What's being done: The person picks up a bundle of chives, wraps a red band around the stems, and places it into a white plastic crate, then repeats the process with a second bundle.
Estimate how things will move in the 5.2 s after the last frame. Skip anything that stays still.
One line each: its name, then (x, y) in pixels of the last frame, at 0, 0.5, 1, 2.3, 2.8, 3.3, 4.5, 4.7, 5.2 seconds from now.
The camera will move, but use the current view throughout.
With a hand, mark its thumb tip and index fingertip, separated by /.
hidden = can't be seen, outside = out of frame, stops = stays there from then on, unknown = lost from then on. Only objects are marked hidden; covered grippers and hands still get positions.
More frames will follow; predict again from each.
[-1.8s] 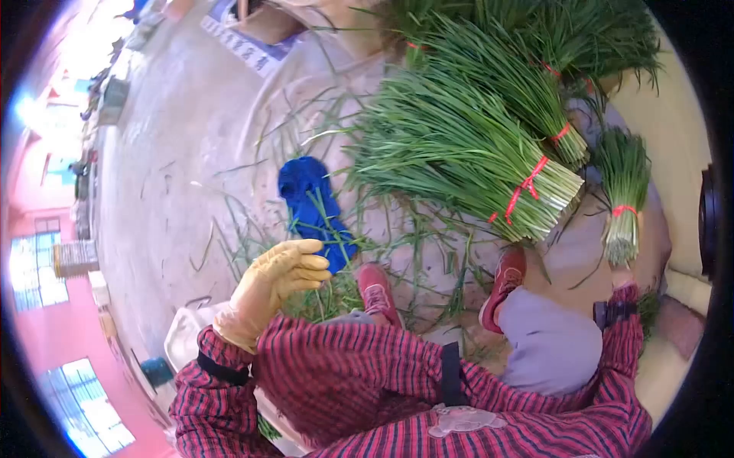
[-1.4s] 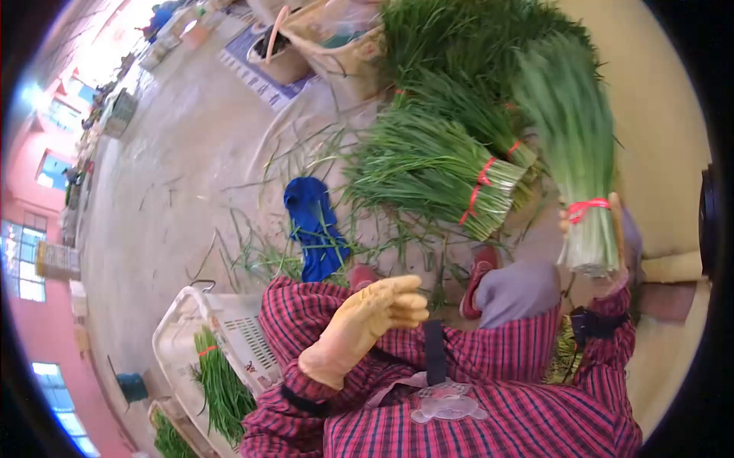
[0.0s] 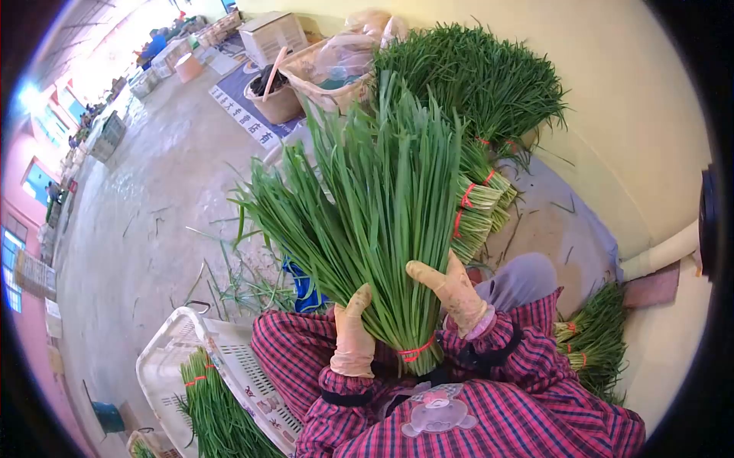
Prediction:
chive bundle with red band: (384, 240) (381, 242) (374, 233) (390, 244) (401, 236) (395, 236) (431, 235) (436, 233) (375, 263)
left hand: (362, 289)/(367, 273) (364, 289)/(360, 273) (381, 278)/(357, 250) (387, 280)/(372, 261) (378, 288)/(373, 269) (383, 285)/(375, 267) (314, 294)/(302, 267) (394, 324)/(367, 287) (369, 279)/(330, 241)
right hand: (410, 265)/(416, 238) (413, 262)/(416, 238) (404, 301)/(421, 249) (426, 245)/(422, 236) (433, 247)/(436, 233) (432, 258)/(422, 244) (478, 223)/(460, 223) (479, 235)/(462, 225) (425, 265)/(398, 303)

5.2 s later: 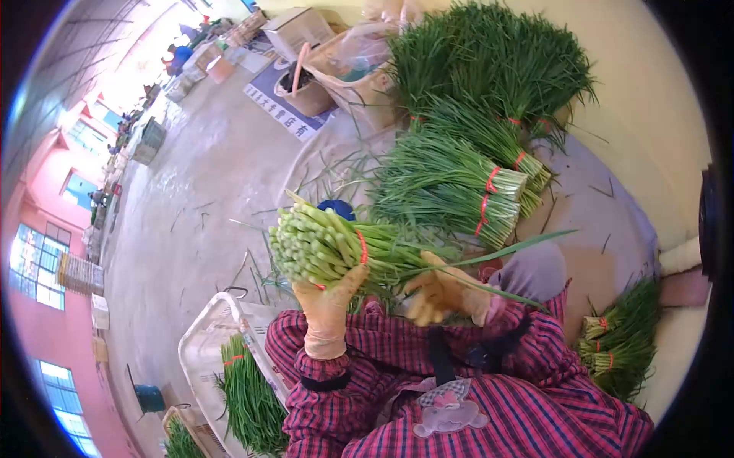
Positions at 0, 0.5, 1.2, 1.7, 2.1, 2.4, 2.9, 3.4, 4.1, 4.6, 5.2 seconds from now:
chive bundle with red band: (367, 252) (337, 270) (293, 296) (298, 316) (291, 323) (295, 320) (304, 313) (313, 308) (324, 310) (286, 313) (285, 322)
left hand: (361, 267)/(327, 232) (352, 280)/(323, 250) (252, 297)/(244, 263) (281, 321)/(282, 290) (293, 316)/(291, 287) (291, 318)/(287, 290) (296, 310)/(287, 290) (315, 314)/(300, 290) (316, 307)/(307, 289) (226, 343)/(222, 317) (244, 347)/(222, 301)
right hand: (427, 254)/(402, 290) (350, 308)/(344, 236) (311, 324)/(295, 242) (314, 325)/(296, 303) (283, 313)/(266, 291) (294, 318)/(282, 292) (319, 315)/(311, 299) (328, 311)/(325, 299) (327, 320)/(310, 275) (402, 348)/(393, 330) (333, 341)/(313, 282)

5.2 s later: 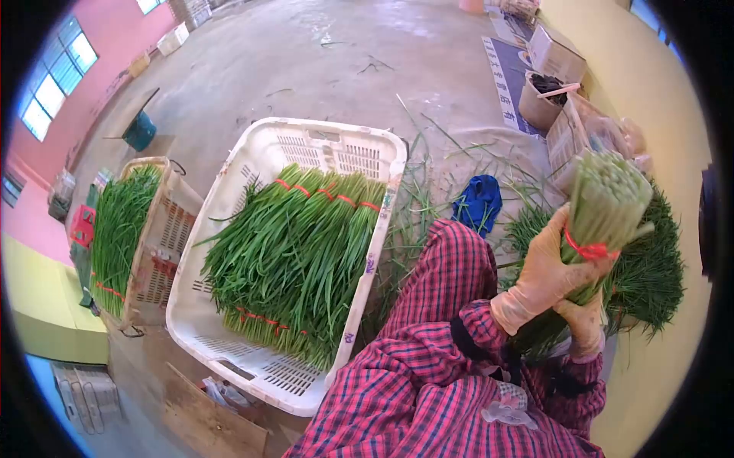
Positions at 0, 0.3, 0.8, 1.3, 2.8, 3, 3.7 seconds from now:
chive bundle with red band: (579, 263) (578, 243) (557, 268) (528, 211) (358, 220) (357, 265) (355, 244)
left hand: (607, 261)/(589, 202) (583, 263)/(548, 169) (566, 296)/(534, 207) (450, 250)/(378, 119) (321, 238)/(311, 221) (322, 293)/(310, 276) (343, 315)/(325, 300)
right hand: (551, 302)/(578, 253) (561, 279)/(581, 243) (551, 298)/(573, 239) (546, 246)/(564, 175) (557, 291)/(560, 275) (550, 288)/(552, 273) (536, 288)/(535, 276)

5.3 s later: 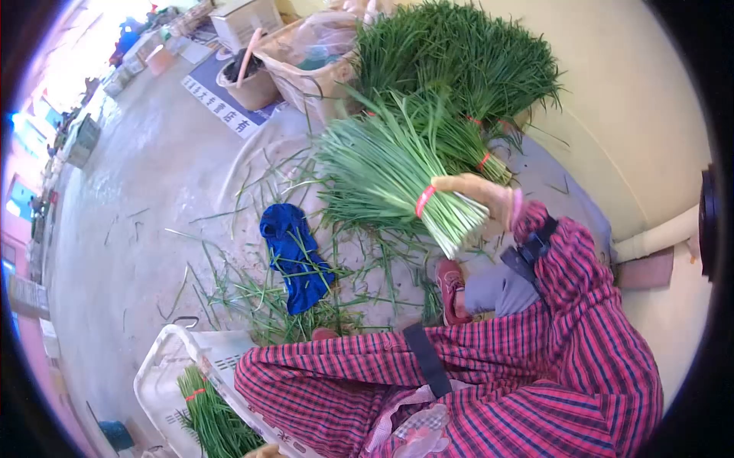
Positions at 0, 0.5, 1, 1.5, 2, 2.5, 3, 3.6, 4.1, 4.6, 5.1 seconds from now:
chive bundle with red band: hidden (336, 270) (342, 269) (350, 271) (353, 265) (357, 265) (364, 260) (364, 265) (369, 266) stops

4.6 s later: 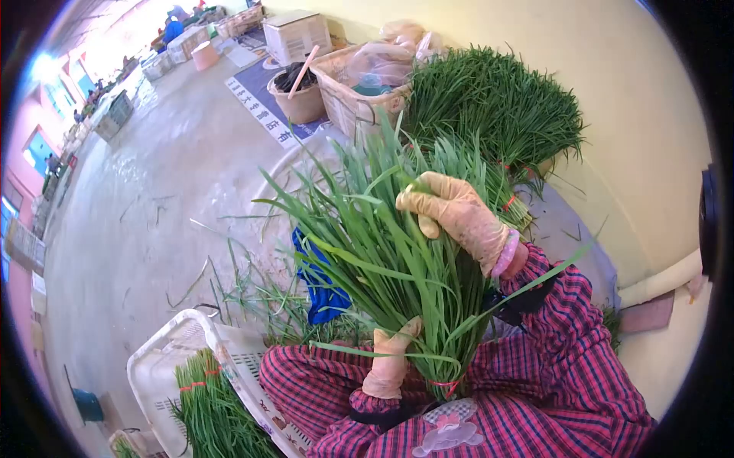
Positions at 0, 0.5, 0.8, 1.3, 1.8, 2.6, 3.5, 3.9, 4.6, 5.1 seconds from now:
chive bundle with red band: (413, 275) (416, 279) (414, 282) (416, 284) (408, 275) (412, 273) (419, 278) (423, 274) (455, 273) (471, 265)
left hand: (414, 321)/(410, 306) (414, 321)/(414, 310) (414, 320)/(414, 307) (416, 319)/(417, 307) (396, 318)/(404, 305) (380, 309)/(376, 288) (369, 317)/(380, 295) (372, 318)/(384, 296) (348, 314)/(376, 305) (413, 311)/(422, 291)
right hand: (408, 196)/(402, 202) (383, 288)/(359, 264) (369, 256)/(345, 234) (380, 286)/(370, 269) (457, 167)/(446, 169) (434, 292)/(436, 261) (451, 301)/(448, 272) (456, 300)/(452, 274) (473, 280)/(470, 259) (511, 284)/(500, 251)

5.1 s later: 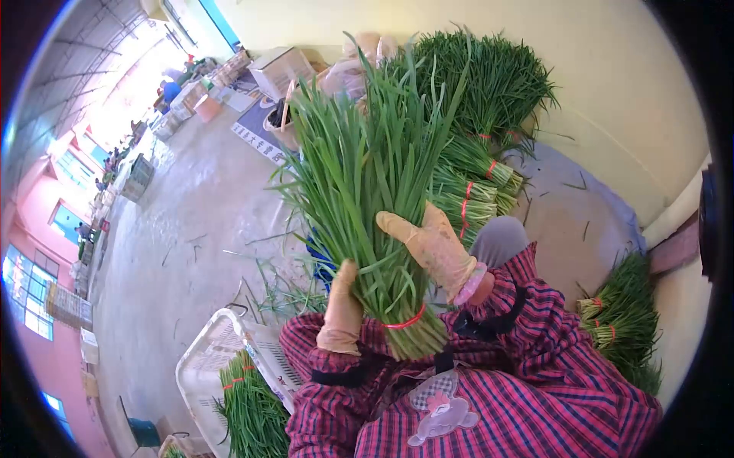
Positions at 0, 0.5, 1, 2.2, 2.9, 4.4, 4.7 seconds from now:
chive bundle with red band: (373, 218) (298, 299) (311, 330) (314, 328) stops
left hand: (344, 264)/(362, 252) (277, 344)/(271, 326) (302, 367)/(294, 353) (296, 365)/(292, 351) (296, 362)/(291, 349) (312, 368)/(296, 347) (313, 368)/(298, 348)
right hand: (379, 220)/(379, 199) (319, 328)/(314, 316) (359, 328)/(368, 337) (332, 257)/(333, 260) (317, 290)/(314, 274) (326, 286)/(323, 286) (328, 295)/(326, 294)

